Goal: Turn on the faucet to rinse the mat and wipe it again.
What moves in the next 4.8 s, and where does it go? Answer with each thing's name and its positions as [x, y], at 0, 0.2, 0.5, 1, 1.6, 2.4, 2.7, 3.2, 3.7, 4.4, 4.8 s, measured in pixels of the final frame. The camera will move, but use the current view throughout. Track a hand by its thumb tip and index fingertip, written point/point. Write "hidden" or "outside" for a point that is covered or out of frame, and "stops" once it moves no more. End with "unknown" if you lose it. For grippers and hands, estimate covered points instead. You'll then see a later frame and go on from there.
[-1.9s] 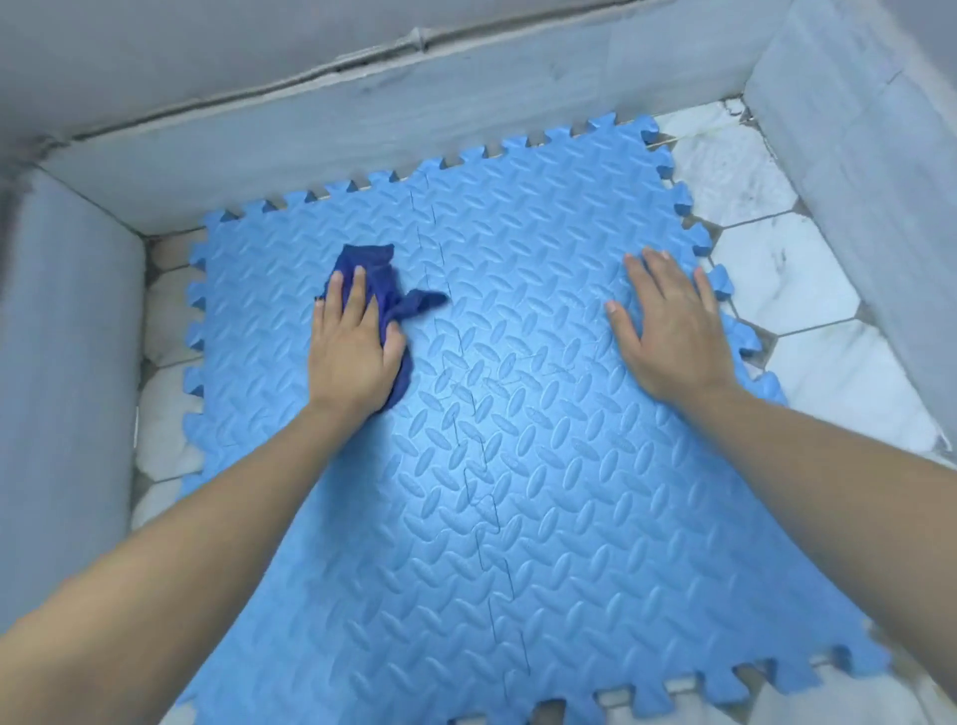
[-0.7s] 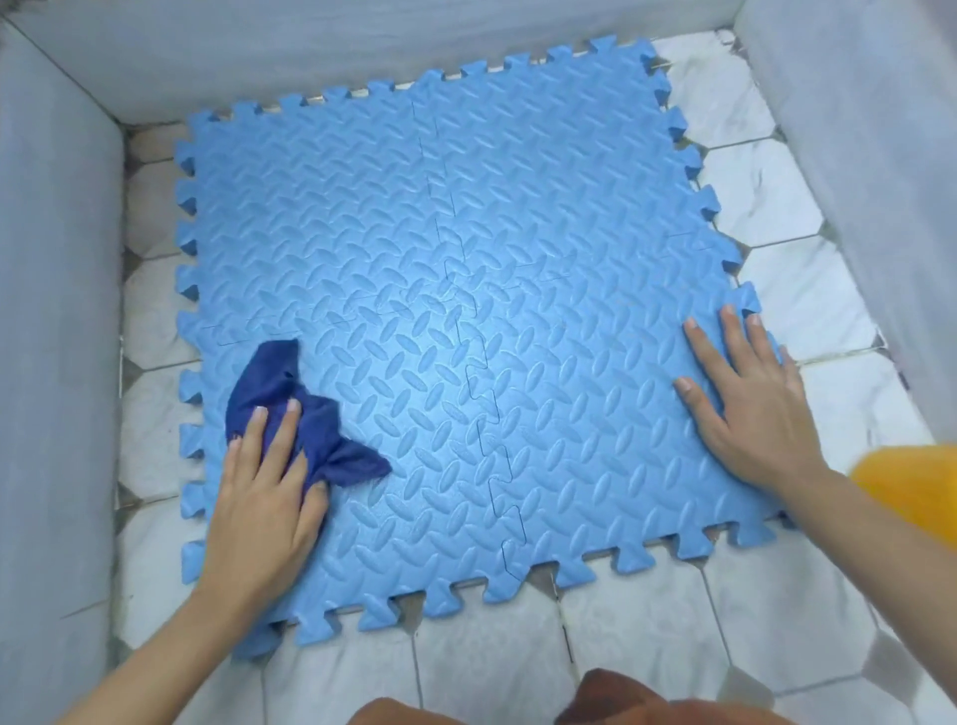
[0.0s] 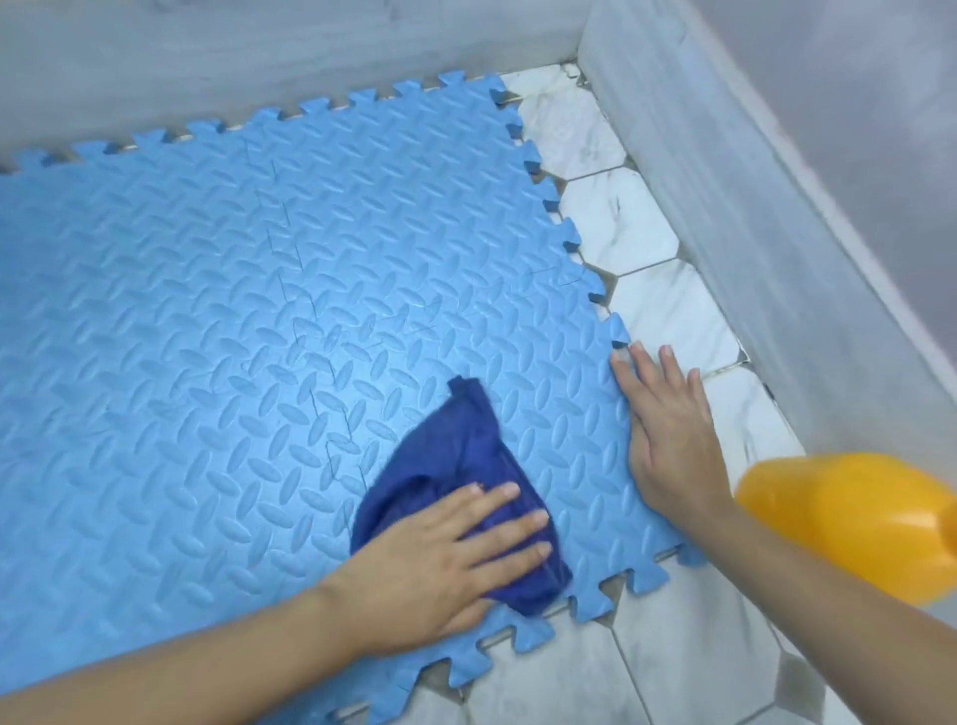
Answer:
dark blue rag: [456, 486] [488, 415] [452, 202] [502, 284] [412, 375] [413, 447] [654, 579] outside outside hidden hidden
left hand: [487, 595]/[531, 536] [517, 487]/[555, 444] [512, 227]/[505, 194] [537, 335]/[551, 288] [431, 454]/[453, 393] [457, 523]/[456, 464] [652, 619]/[672, 575] [844, 695]/[845, 613] [492, 457]/[472, 366] [133, 356]/[77, 306] [131, 357]/[7, 333]
right hand: [648, 409]/[620, 354] [645, 404]/[620, 352] [650, 402]/[627, 352] [665, 415]/[637, 351] [665, 412]/[635, 353] [635, 534]/[671, 444] [763, 676]/[807, 586] outside/[951, 695] [627, 540]/[652, 451] [449, 246]/[469, 207] [442, 245]/[511, 198]

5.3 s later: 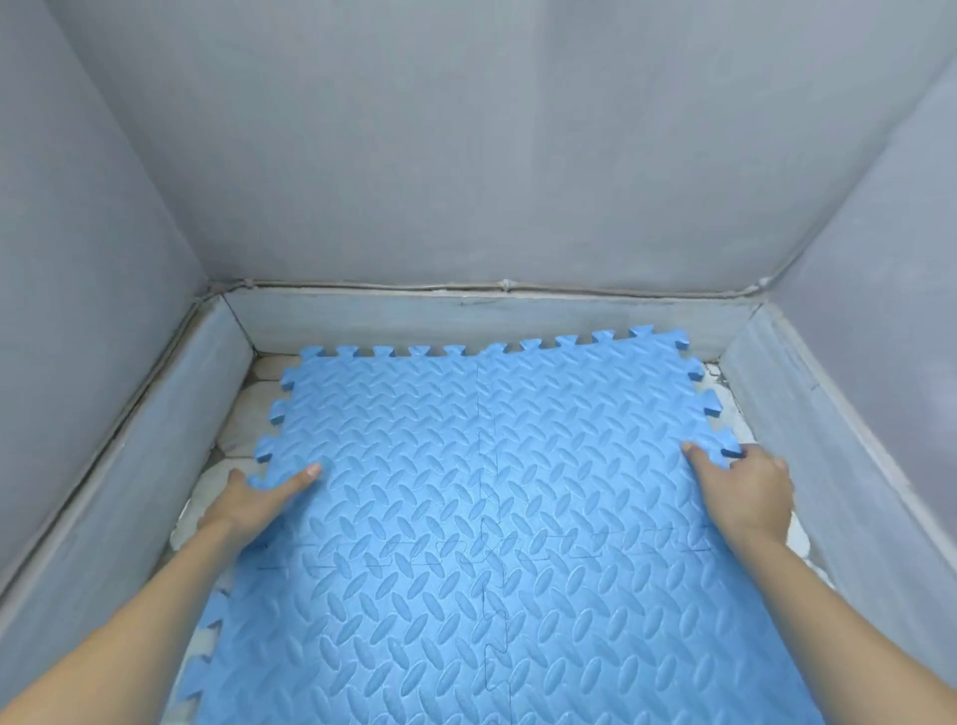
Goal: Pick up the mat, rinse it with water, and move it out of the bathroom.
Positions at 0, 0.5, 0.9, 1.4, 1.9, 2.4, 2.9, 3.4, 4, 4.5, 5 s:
blue foam puzzle mat: [490, 553] [511, 319] [519, 273] [522, 281] [520, 283] [514, 295] [511, 289] [516, 290] [498, 299] [504, 299] [500, 309]
left hand: [322, 463]/[252, 475] [265, 218]/[146, 198] [277, 190]/[181, 194] [279, 188]/[189, 197] [275, 187]/[179, 191] [318, 237]/[165, 181] [298, 235]/[183, 185] [299, 236]/[185, 189] [301, 234]/[188, 193] [293, 233]/[181, 192] [302, 240]/[194, 199]
right hand: [690, 440]/[731, 455] [831, 191]/[928, 161] [729, 201]/[852, 120] outside outside outside [460, 154]/[469, 82] [393, 103]/outside [585, 169]/[662, 78] [407, 347]/[405, 255] [682, 458]/[664, 406]

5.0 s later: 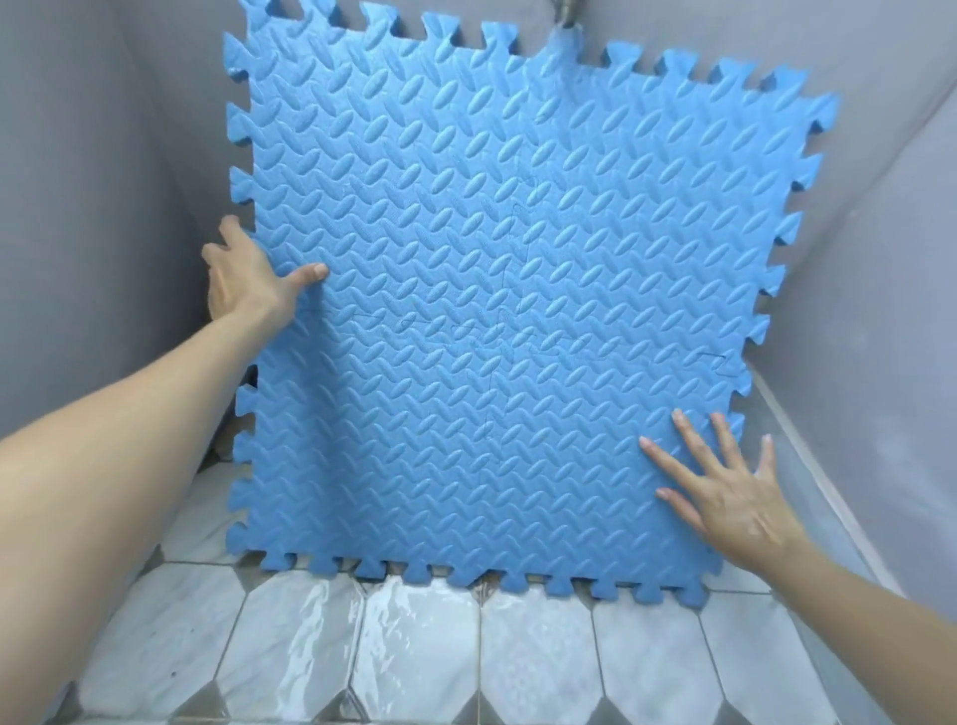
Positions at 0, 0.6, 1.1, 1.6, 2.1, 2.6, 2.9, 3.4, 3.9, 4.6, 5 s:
blue foam puzzle mat: [501, 341] [505, 338] [500, 349] [493, 438] [579, 76] hidden hidden hidden hidden hidden hidden
left hand: [328, 264]/[235, 220] [325, 262]/[227, 219] [317, 277]/[212, 226] [308, 364]/[216, 347] outside unknown
right hand: [656, 490]/[643, 441] [652, 73]/outside [736, 253]/[837, 215] [744, 363]/[747, 407] outside unknown

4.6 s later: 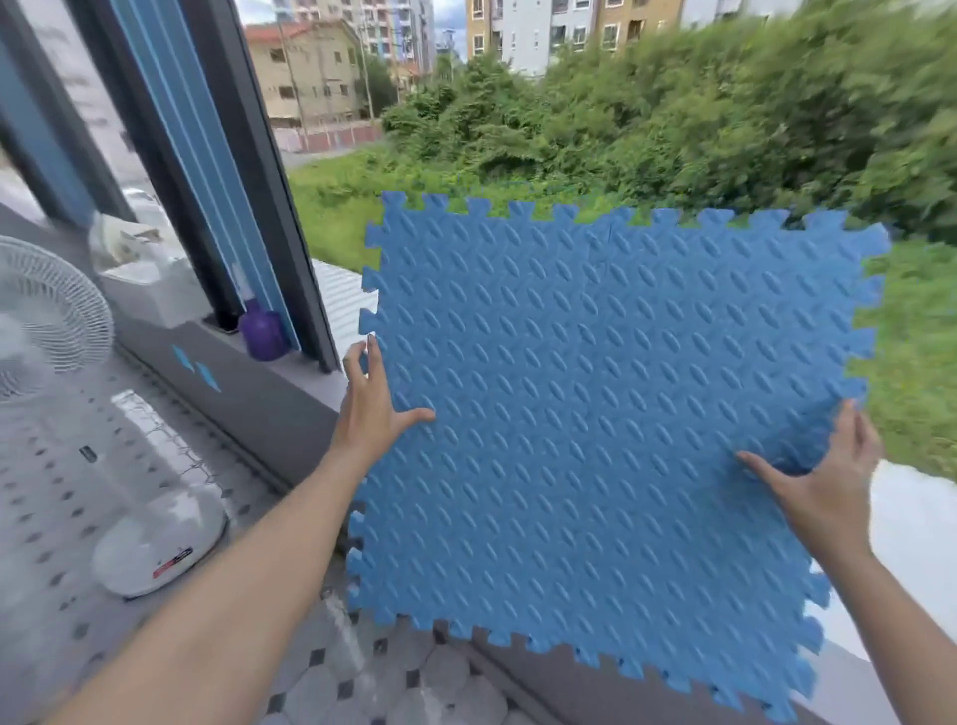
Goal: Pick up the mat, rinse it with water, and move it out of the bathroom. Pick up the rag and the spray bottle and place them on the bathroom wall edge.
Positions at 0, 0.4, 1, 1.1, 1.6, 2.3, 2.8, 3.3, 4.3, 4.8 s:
blue foam puzzle mat: [583, 456] [330, 469] [145, 478] [144, 499] [253, 642] [296, 691] outside stops
left hand: [437, 412]/[369, 336] [216, 477]/[172, 415] [24, 557]/outside [37, 587]/outside [182, 720]/[129, 694] outside [293, 673]/[275, 638] [367, 653]/[377, 624] outside outside
right hand: [741, 448]/[845, 405] [489, 433]/[529, 370] [276, 437]/[302, 373] [270, 453]/[288, 391] [317, 591]/[324, 543] [350, 646]/[341, 607] [367, 649]/[386, 607] outside outside outside

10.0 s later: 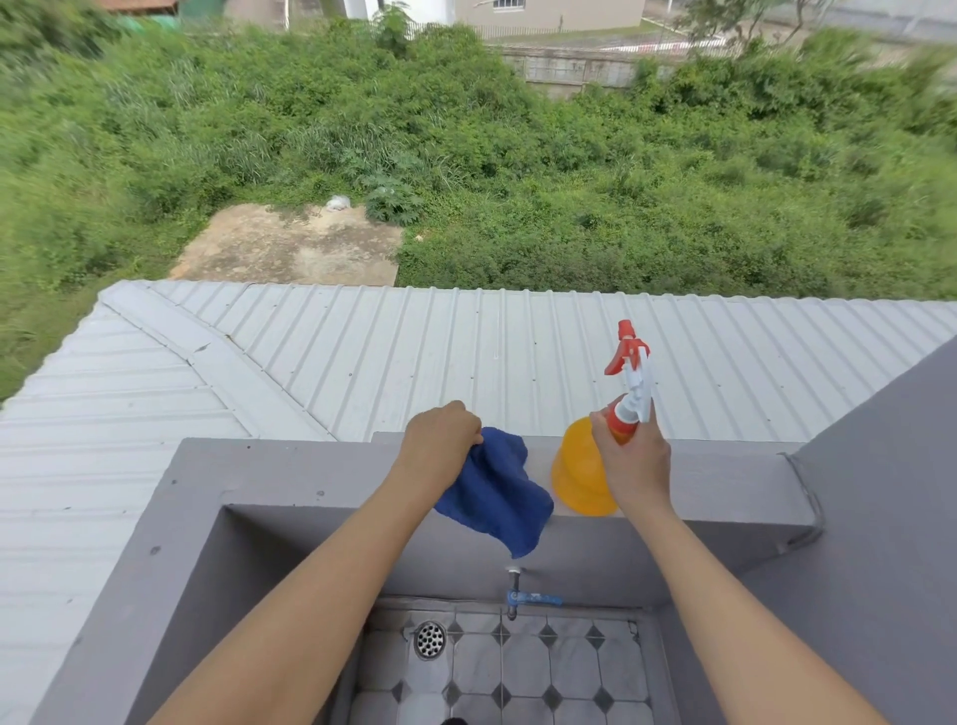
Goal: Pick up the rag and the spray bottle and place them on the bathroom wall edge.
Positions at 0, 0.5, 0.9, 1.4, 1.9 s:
dark blue rag: [496, 490] [521, 440] [477, 486] [478, 476] [476, 475]
left hand: [465, 431]/[461, 440] [493, 387]/[506, 400] [407, 464]/[416, 453] [492, 477]/[465, 429] [496, 478]/[482, 432]

